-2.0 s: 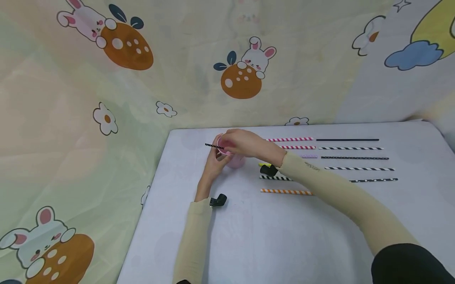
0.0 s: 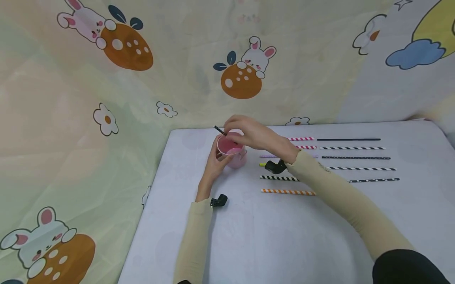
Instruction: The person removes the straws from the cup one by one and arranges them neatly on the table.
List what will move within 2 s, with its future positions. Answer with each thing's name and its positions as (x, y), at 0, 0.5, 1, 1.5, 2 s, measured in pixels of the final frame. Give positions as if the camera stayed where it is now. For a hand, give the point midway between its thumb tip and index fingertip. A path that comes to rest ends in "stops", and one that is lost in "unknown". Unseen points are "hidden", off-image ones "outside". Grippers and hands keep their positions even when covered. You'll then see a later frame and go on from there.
black straw with small white dots: (227, 136) (255, 128) (299, 148) (344, 165) (363, 189)
right hand: (228, 138) (258, 132) (303, 153) (345, 172) (363, 191)

